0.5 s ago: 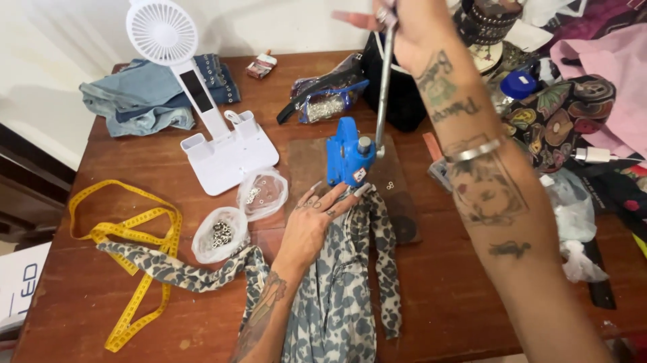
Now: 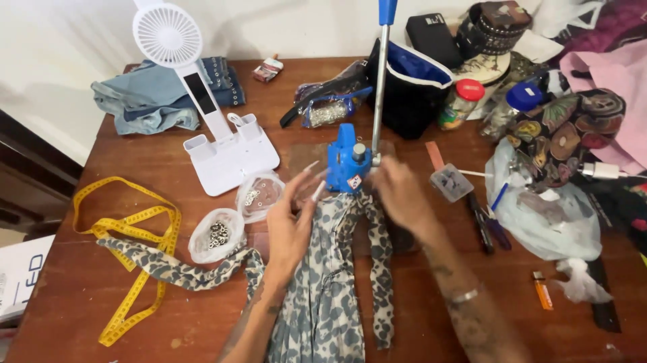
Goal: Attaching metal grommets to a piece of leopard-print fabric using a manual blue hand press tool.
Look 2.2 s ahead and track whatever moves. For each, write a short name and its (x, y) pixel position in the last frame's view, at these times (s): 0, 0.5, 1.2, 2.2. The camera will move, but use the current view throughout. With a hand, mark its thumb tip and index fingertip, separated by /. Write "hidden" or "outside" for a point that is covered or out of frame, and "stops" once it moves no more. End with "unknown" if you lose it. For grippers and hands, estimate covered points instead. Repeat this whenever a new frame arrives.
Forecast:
leopard-print fabric garment: (321, 277) (325, 274) (331, 331) (336, 361)
left hand: (316, 198)/(312, 171) (324, 194)/(323, 202) (338, 276)/(329, 276) (359, 317)/(338, 323)
right hand: (369, 172)/(371, 178) (360, 184)/(363, 187) (382, 289)/(401, 265) (418, 299)/(409, 290)

